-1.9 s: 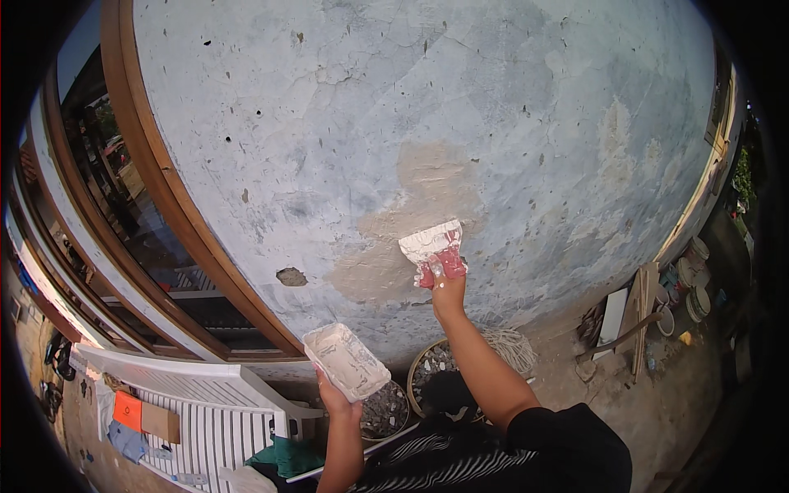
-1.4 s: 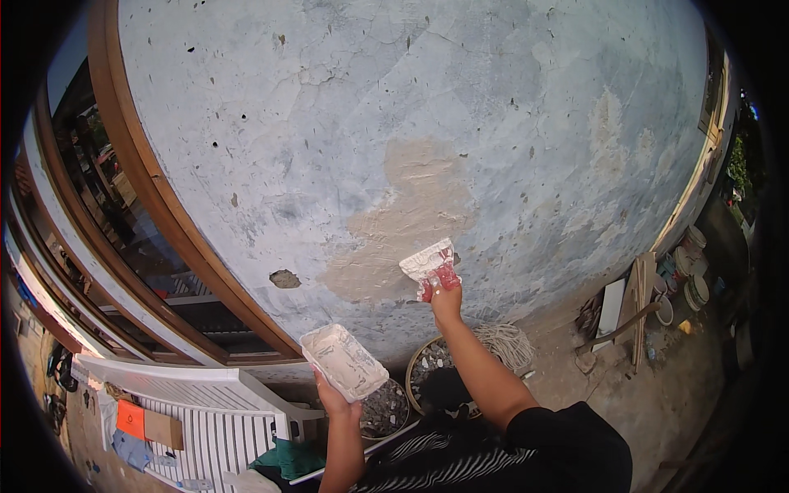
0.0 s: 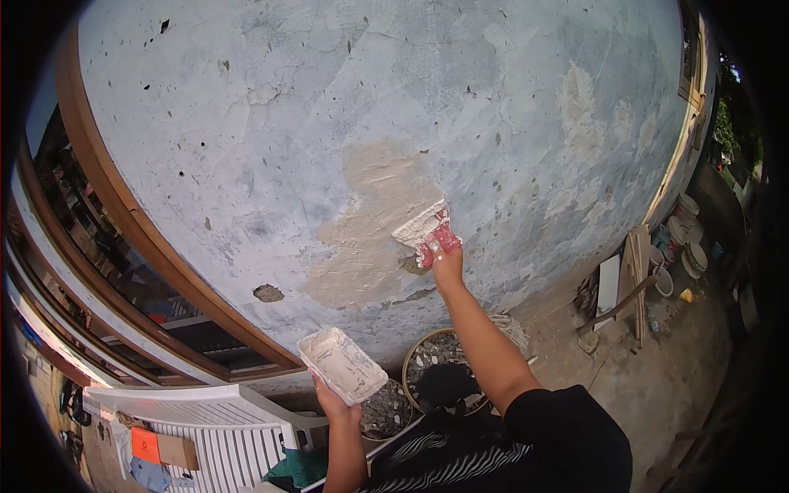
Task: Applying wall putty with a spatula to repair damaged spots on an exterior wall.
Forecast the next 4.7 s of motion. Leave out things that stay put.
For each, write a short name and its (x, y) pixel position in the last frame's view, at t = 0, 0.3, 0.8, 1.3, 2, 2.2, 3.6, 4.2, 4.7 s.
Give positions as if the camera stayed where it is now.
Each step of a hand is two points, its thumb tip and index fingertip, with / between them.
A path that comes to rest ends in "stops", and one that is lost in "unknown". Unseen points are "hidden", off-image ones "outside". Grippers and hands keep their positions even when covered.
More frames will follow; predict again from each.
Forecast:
red putty spatula: (428, 233) (451, 276) (440, 247) (437, 242) (415, 223) (436, 260) (378, 203) (352, 238) (451, 232)
rectangular plastic tub of putty: (343, 365) (341, 367) (345, 363) (350, 358) (348, 362) (344, 366) (334, 372) (335, 373) (329, 378)
right hand: (428, 240)/(429, 233) (450, 278)/(450, 269) (447, 255)/(446, 254) (443, 249)/(441, 245) (420, 230)/(420, 227) (440, 264)/(438, 261) (383, 201)/(376, 204) (338, 254)/(345, 251) (444, 249)/(446, 242)

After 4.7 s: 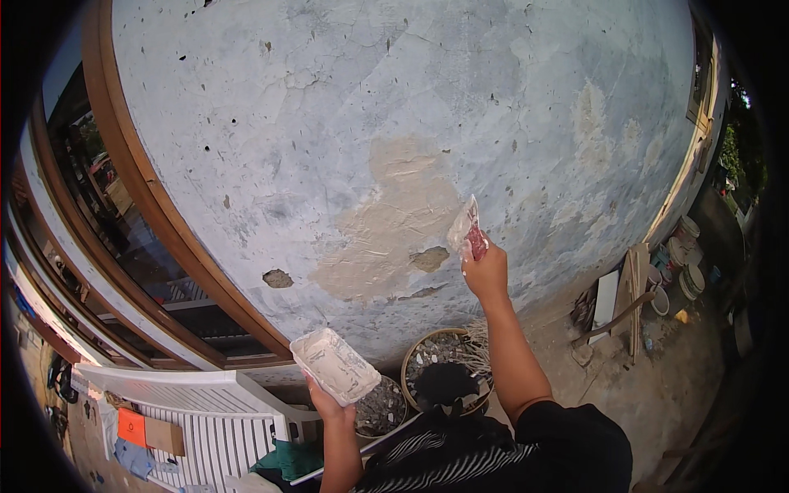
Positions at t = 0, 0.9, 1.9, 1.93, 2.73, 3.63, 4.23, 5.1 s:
red putty spatula: (469, 230) (462, 312) (499, 332) (498, 335) (491, 355) (498, 327) (504, 343) (491, 335)
rectangular plastic tub of putty: (335, 366) (400, 356) (471, 368) (471, 366) (461, 354) (467, 367) (473, 368) (477, 365)
left hand: (305, 371)/(319, 351) (367, 364)/(382, 345) (444, 385)/(450, 358) (444, 383)/(450, 357) (435, 370)/(448, 342) (436, 381)/(445, 352) (438, 383)/(452, 349) (443, 372)/(458, 344)
right hand: (461, 246)/(463, 239) (467, 321)/(462, 318) (504, 334)/(500, 325) (504, 337)/(500, 328) (500, 353)/(492, 345) (506, 328)/(500, 322) (514, 340)/(506, 333) (501, 335)/(487, 317)

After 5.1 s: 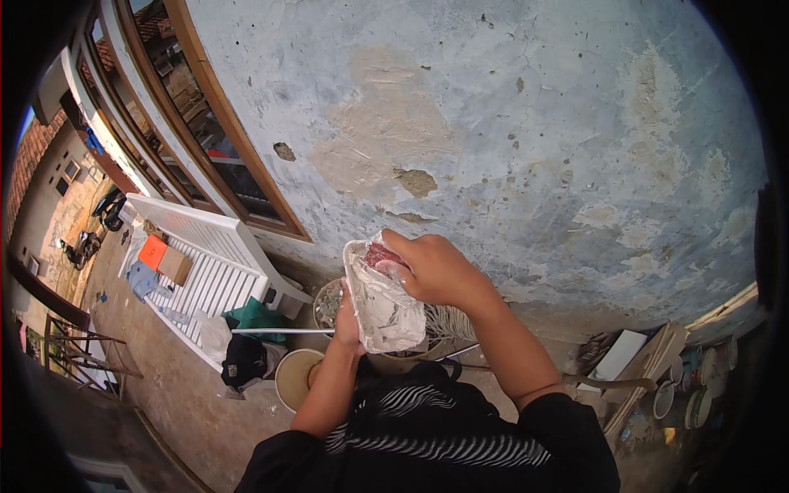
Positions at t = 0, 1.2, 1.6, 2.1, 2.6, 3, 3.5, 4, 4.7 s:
red putty spatula: (382, 264) (390, 231) (365, 242) (356, 277) (367, 242) (352, 266) (354, 273) (365, 247) (346, 281)
rectangular plastic tub of putty: (385, 298) (372, 285) (366, 282) (357, 283) (371, 287) (366, 285) (368, 291) (370, 291) (353, 265)
left hand: (344, 280)/(382, 269) (326, 272)/(363, 257) (321, 268)/(359, 251) (313, 270)/(349, 252) (322, 267)/(360, 251) (321, 267)/(360, 252) (330, 272)/(360, 259) (325, 272)/(364, 260) (309, 254)/(350, 236)
right hand: (394, 271)/(387, 244) (406, 234)/(396, 213) (379, 247)/(375, 230) (376, 276)/(362, 258) (380, 236)/(365, 216) (375, 261)/(355, 253) (373, 274)/(352, 265) (384, 248)/(369, 237) (373, 278)/(354, 270)

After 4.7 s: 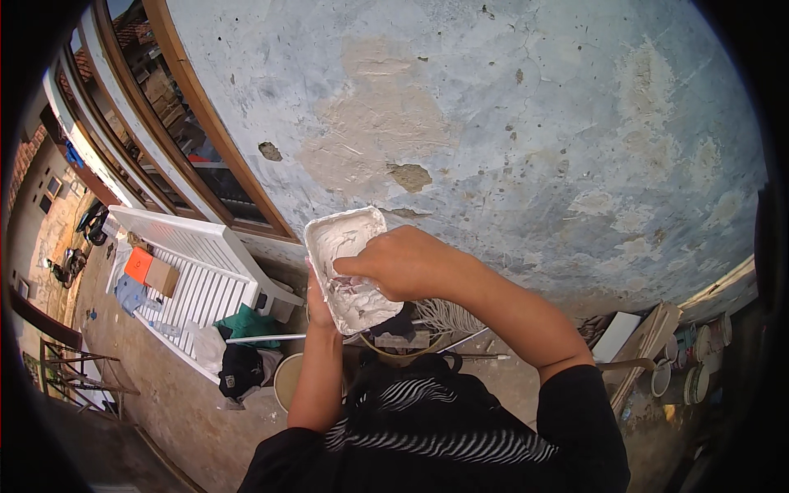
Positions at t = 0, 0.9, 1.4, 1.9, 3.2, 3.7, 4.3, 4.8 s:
red putty spatula: (349, 286) (400, 218) (393, 241) (361, 257) (388, 220) (412, 212) (411, 186) (443, 227)
rectangular plastic tub of putty: (351, 267) (355, 191) (356, 205) (334, 215) (313, 218) (311, 222) (309, 226) (315, 231)
left hand: (305, 259)/(346, 238) (318, 188)/(349, 177) (325, 199)/(355, 192) (303, 212)/(326, 199) (282, 218)/(305, 206) unknown
right hand: (377, 281)/(357, 275) (406, 204)/(406, 195) (405, 233)/(397, 226) (360, 246)/(358, 244) (401, 219)/(400, 213) (413, 219)/(419, 217) (414, 185)/(422, 180) (447, 236)/(452, 231)

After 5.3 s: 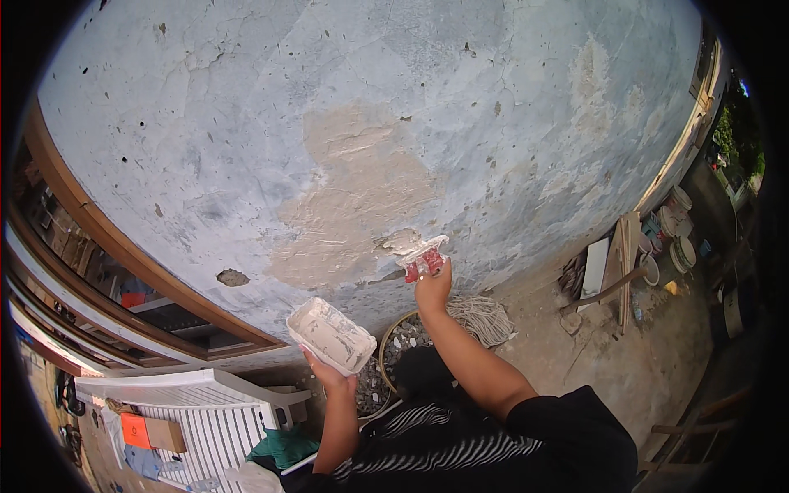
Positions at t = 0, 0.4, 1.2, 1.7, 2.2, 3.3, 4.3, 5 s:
red putty spatula: (423, 256) (406, 247) (378, 262) (390, 290) (393, 249) (372, 266) (409, 249) (382, 255)
right hand: (421, 264)/(441, 254) (405, 256)/(422, 245) (377, 262)/(373, 267) (396, 295)/(391, 294) (394, 244)/(389, 245) (370, 277)/(375, 278) (419, 254)/(415, 248) (391, 263)/(386, 259)

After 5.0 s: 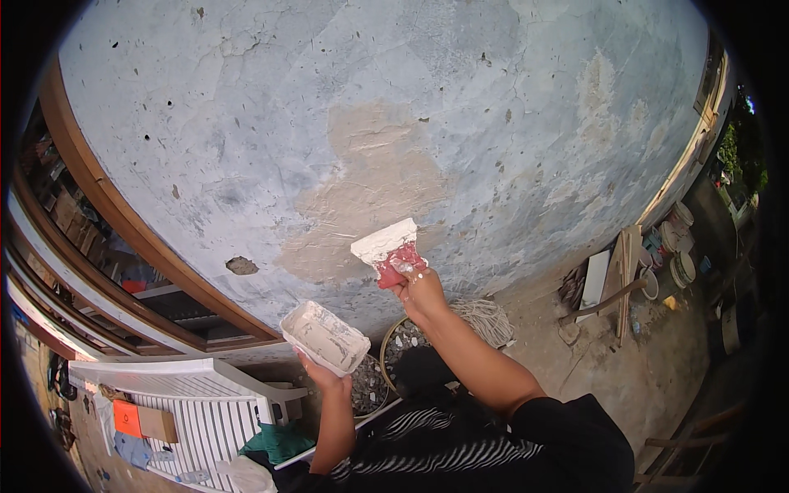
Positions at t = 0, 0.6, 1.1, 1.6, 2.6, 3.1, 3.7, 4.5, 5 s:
red putty spatula: (391, 251) (382, 244) (406, 260) (416, 247) (429, 269) (433, 207) (386, 296) (372, 293) (367, 291)
rectangular plastic tub of putty: (324, 338) (316, 337) (318, 333) (321, 335) (325, 335) (322, 338) (339, 338) (345, 334) (344, 329)
left hand: (294, 348)/(307, 326) (286, 350)/(297, 327) (287, 345)/(299, 322) (290, 345)/(303, 323) (294, 345)/(308, 323) (290, 348)/(303, 326) (303, 346)/(321, 325) (306, 342)/(330, 319) (308, 338)/(329, 313)
right hand: (399, 260)/(394, 255) (396, 250)/(388, 247) (406, 259)/(403, 256) (424, 256)/(420, 251) (434, 271)/(431, 265) (443, 225)/(439, 213) (399, 306)/(393, 302) (376, 301)/(384, 285) (375, 296)/(388, 269)

